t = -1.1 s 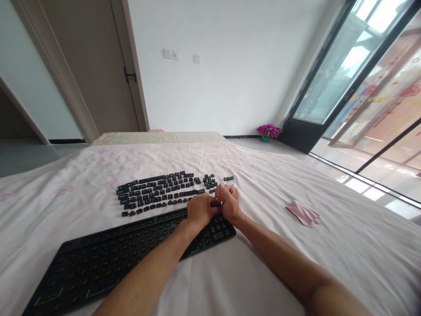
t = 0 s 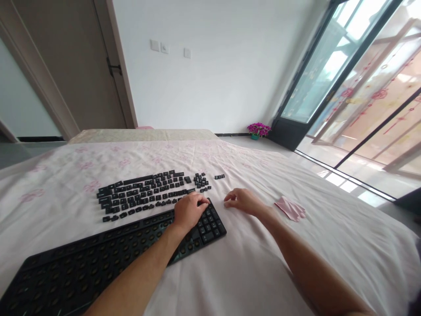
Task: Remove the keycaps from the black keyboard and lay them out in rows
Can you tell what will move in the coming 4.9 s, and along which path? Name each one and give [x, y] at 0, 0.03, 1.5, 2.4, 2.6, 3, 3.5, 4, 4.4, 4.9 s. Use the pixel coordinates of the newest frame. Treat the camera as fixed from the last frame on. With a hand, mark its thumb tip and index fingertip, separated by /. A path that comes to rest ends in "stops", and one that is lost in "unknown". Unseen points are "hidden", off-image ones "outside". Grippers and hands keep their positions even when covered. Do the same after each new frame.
wire keycap puller: hidden hidden hidden [223, 190] [222, 190] [222, 192] [222, 195] [221, 195] [221, 195] [223, 200]
black keycap: hidden hidden [222, 192] [207, 192] [205, 191] [205, 193] stops
left hand: [206, 204]/[209, 204] [206, 204]/[209, 204] [208, 200]/[209, 198] [206, 194]/[204, 192] [203, 194]/[203, 191] [202, 195]/[205, 192] [202, 196]/[203, 189] [203, 197]/[204, 190] stops
right hand: [226, 204]/[226, 202] [226, 206]/[225, 203] [226, 192]/[223, 192] [209, 194]/[208, 192] [208, 194]/[207, 191] [206, 197]/[205, 193] [206, 198]/[204, 194] [206, 200]/[203, 196] [206, 199]/[203, 197] [210, 192]/[207, 203]

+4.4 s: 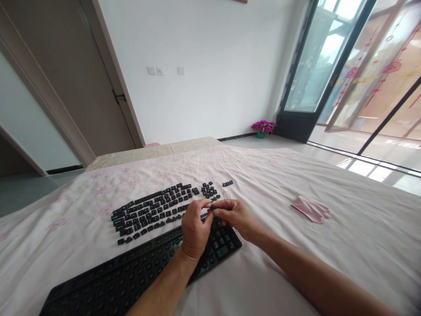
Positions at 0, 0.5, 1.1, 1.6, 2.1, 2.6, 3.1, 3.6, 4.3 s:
black keycap: [213, 206] [214, 206] [216, 204] [213, 204] [214, 204] [217, 206] [218, 204] [214, 205] [233, 182]
left hand: [210, 209]/[210, 203] [212, 210]/[212, 204] [213, 206]/[209, 197] [212, 202]/[208, 198] [210, 202]/[208, 200] [216, 202]/[214, 205] [216, 202]/[215, 205] [214, 203]/[210, 201] [210, 200]/[207, 194]
right hand: [213, 212]/[210, 209] [216, 204]/[216, 215] [216, 206]/[216, 203] [216, 203]/[213, 203] [216, 201]/[216, 206] [216, 206]/[218, 209] [217, 203]/[219, 208] [218, 209]/[211, 207] [234, 186]/[233, 184]

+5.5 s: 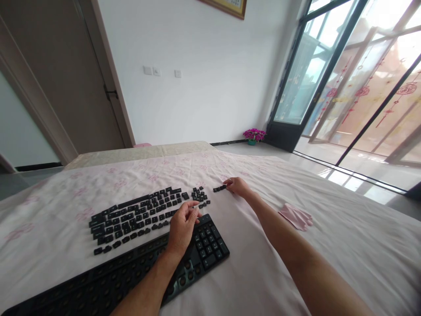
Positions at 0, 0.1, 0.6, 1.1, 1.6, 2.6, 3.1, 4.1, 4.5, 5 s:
wire keycap puller: hidden hidden [237, 192] [233, 205] [247, 209] [203, 222] hidden hidden hidden hidden
left hand: [199, 207]/[199, 204] [198, 208]/[199, 204] [194, 205]/[195, 201] [194, 222]/[198, 220] [188, 231]/[193, 232] [185, 235]/[191, 234] stops
right hand: [229, 189]/[224, 184] [227, 188]/[225, 183] [235, 177]/[226, 190] [227, 189]/[223, 196] [238, 184]/[234, 191] [200, 211]/[191, 221] [188, 245]/[181, 243] [195, 212]/[207, 231] [183, 220]/[196, 239] [196, 212]/[206, 230]

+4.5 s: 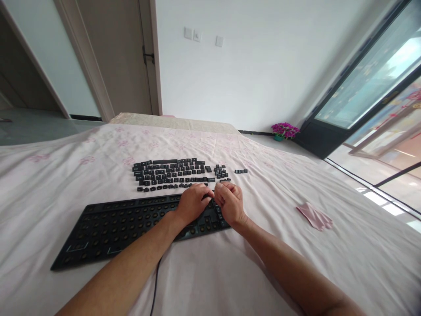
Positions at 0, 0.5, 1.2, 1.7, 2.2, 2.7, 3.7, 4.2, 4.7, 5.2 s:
wire keycap puller: hidden hidden [224, 188] [227, 192] [235, 190] [240, 188] hidden hidden [253, 172] [236, 193]
black keycap: hidden hidden hidden hidden hidden [231, 185] [242, 176] stops
left hand: [208, 198]/[212, 199] [209, 198]/[213, 199] [218, 204]/[219, 201] [221, 205]/[220, 203] [221, 203]/[224, 198] [218, 198]/[219, 182] [216, 194]/[217, 178] [217, 194]/[219, 183] [217, 194]/[220, 190] [218, 200]/[221, 198]
right hand: [217, 184]/[224, 202] [227, 181]/[233, 198] [222, 186]/[222, 194] [220, 195]/[219, 199] [227, 191]/[224, 193] [235, 185]/[229, 184] [246, 175]/[245, 176] [242, 175]/[242, 175] [255, 164]/[243, 173] [228, 197]/[227, 195]

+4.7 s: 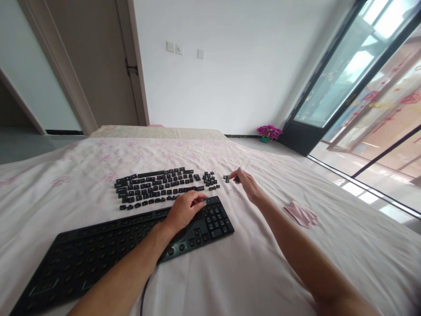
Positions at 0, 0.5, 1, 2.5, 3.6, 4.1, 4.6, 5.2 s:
wire keycap puller: [238, 177] [223, 200] [218, 203] [221, 205] [220, 201] [218, 205] [247, 179] hidden
black keycap: hidden hidden hidden hidden hidden [209, 202] [236, 180] [231, 181]
left hand: [204, 204]/[208, 199] [206, 209]/[209, 207] [205, 211]/[209, 208] [214, 210]/[211, 214] [206, 205]/[207, 187] [203, 207]/[211, 187] [202, 203]/[205, 182] [202, 204]/[210, 191]
right hand: [239, 169]/[230, 179] [215, 206]/[214, 203] [212, 209]/[210, 209] [213, 207]/[212, 211] [218, 201]/[213, 203] [213, 206]/[212, 204] [238, 181]/[239, 181] [234, 180]/[234, 180]

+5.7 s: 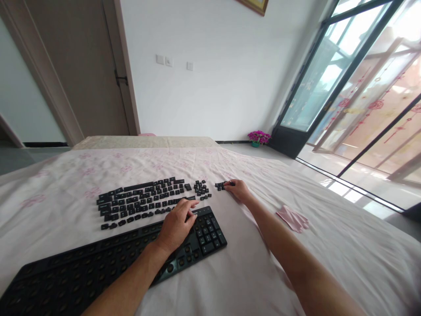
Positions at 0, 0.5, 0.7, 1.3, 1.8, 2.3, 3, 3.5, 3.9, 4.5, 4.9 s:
wire keycap puller: hidden [230, 188] [221, 206] [214, 212] [213, 214] [215, 217] [223, 208] [214, 216] [223, 210] [239, 184] hidden
black keycap: hidden hidden hidden hidden hidden hidden hidden [204, 214] [206, 211] [230, 186] [228, 187]
left hand: [192, 215]/[200, 205] [194, 216]/[201, 211] [197, 218]/[201, 216] [201, 224]/[205, 218] [208, 223]/[206, 220] [211, 223]/[206, 220] [206, 223]/[203, 220] [200, 217]/[201, 212] [200, 217]/[202, 207] [199, 217]/[206, 209] [199, 216]/[206, 210]
right hand: [226, 187]/[226, 186] [224, 187]/[219, 194] [214, 206]/[214, 208] [208, 216]/[207, 219] [207, 216]/[206, 221] [210, 218]/[208, 222] [218, 208]/[214, 211] [207, 217]/[204, 214] [212, 211]/[211, 210] [232, 186]/[232, 186] [230, 187]/[230, 186]

